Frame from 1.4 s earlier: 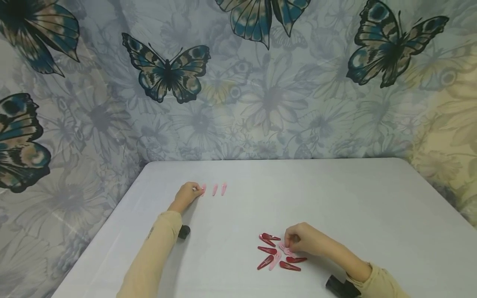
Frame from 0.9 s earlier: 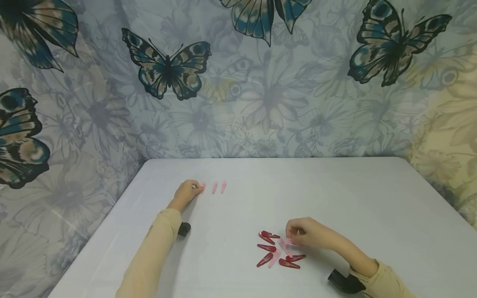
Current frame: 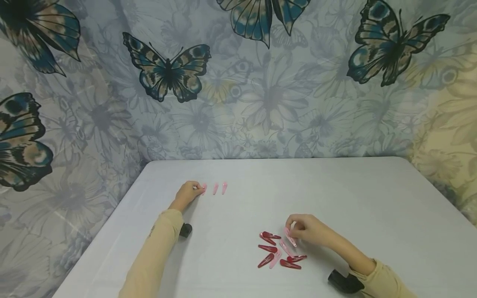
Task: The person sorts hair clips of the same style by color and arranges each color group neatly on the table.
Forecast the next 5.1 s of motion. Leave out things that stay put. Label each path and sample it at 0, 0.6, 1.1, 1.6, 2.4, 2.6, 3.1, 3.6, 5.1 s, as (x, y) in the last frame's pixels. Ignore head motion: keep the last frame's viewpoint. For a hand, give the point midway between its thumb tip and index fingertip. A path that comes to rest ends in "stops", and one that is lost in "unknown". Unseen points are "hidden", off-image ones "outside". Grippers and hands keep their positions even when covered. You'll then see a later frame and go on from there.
pink snap hair clip: (291, 238) (291, 232) (289, 223) (283, 214) (270, 206) (265, 204) (257, 199) (248, 191) (235, 187)
right hand: (294, 234) (295, 228) (296, 220) (291, 212) (276, 204) (271, 202) (263, 197) (255, 190) (242, 185)

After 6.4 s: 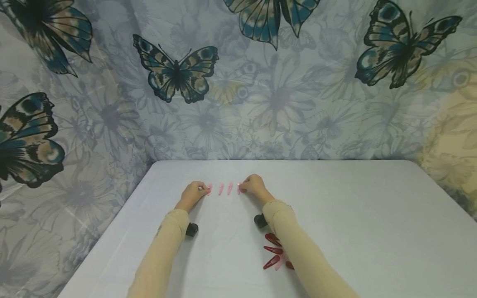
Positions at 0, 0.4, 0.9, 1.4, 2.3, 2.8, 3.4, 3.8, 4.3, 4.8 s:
pink snap hair clip: (290, 249) (290, 249) (290, 249) (290, 249) (290, 249) (290, 249) (288, 249) (290, 242) (287, 229) (275, 213)
right hand: (247, 187) (243, 187) (249, 199) (264, 221) (295, 244) (297, 249) (298, 253) (299, 244) (294, 227) (281, 212)

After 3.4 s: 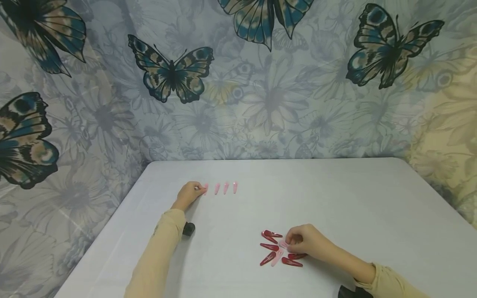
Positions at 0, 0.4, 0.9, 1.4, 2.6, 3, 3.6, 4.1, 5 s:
pink snap hair clip: (284, 246) (286, 239) (283, 226) (271, 211) (253, 194) (249, 190) (246, 182) (245, 183) (244, 187)
right hand: (293, 249) (295, 240) (289, 224) (276, 209) (259, 192) (256, 188) (252, 179) (252, 180) (252, 185)

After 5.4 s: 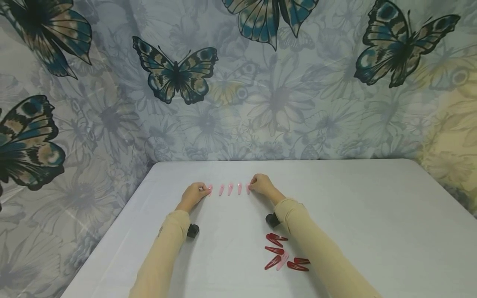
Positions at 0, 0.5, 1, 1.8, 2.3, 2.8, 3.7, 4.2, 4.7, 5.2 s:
right hand: (257, 186) (255, 187) (256, 189) (260, 185) (259, 178) (263, 182) (282, 216) (291, 237) (289, 254) (290, 255)

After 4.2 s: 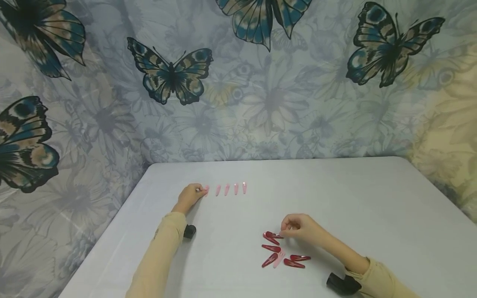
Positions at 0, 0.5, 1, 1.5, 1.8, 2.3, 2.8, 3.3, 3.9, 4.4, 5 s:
pink snap hair clip: (279, 259) (279, 259) (280, 259) (281, 254) (281, 257) (282, 253) (284, 239) (280, 226) (269, 211) (261, 199) (256, 190)
right hand: (288, 235) (286, 251) (287, 252) (285, 250) (285, 248) (286, 244) (286, 235) (283, 224) (275, 208) (268, 196) (263, 186)

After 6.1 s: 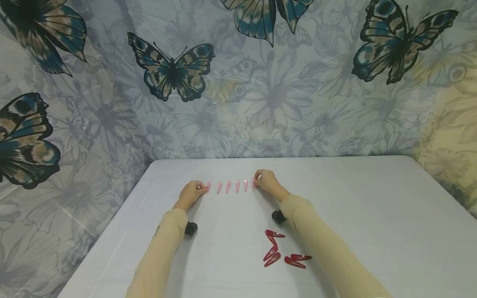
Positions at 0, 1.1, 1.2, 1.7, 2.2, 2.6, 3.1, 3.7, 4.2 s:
left hand: (213, 192) (213, 190) (214, 190) (212, 188) (210, 177) (235, 187) (268, 216) (275, 232) (277, 234)
right hand: (261, 183) (261, 178) (262, 176) (269, 182) (280, 194) (282, 203) (285, 216) (281, 228) (278, 234)

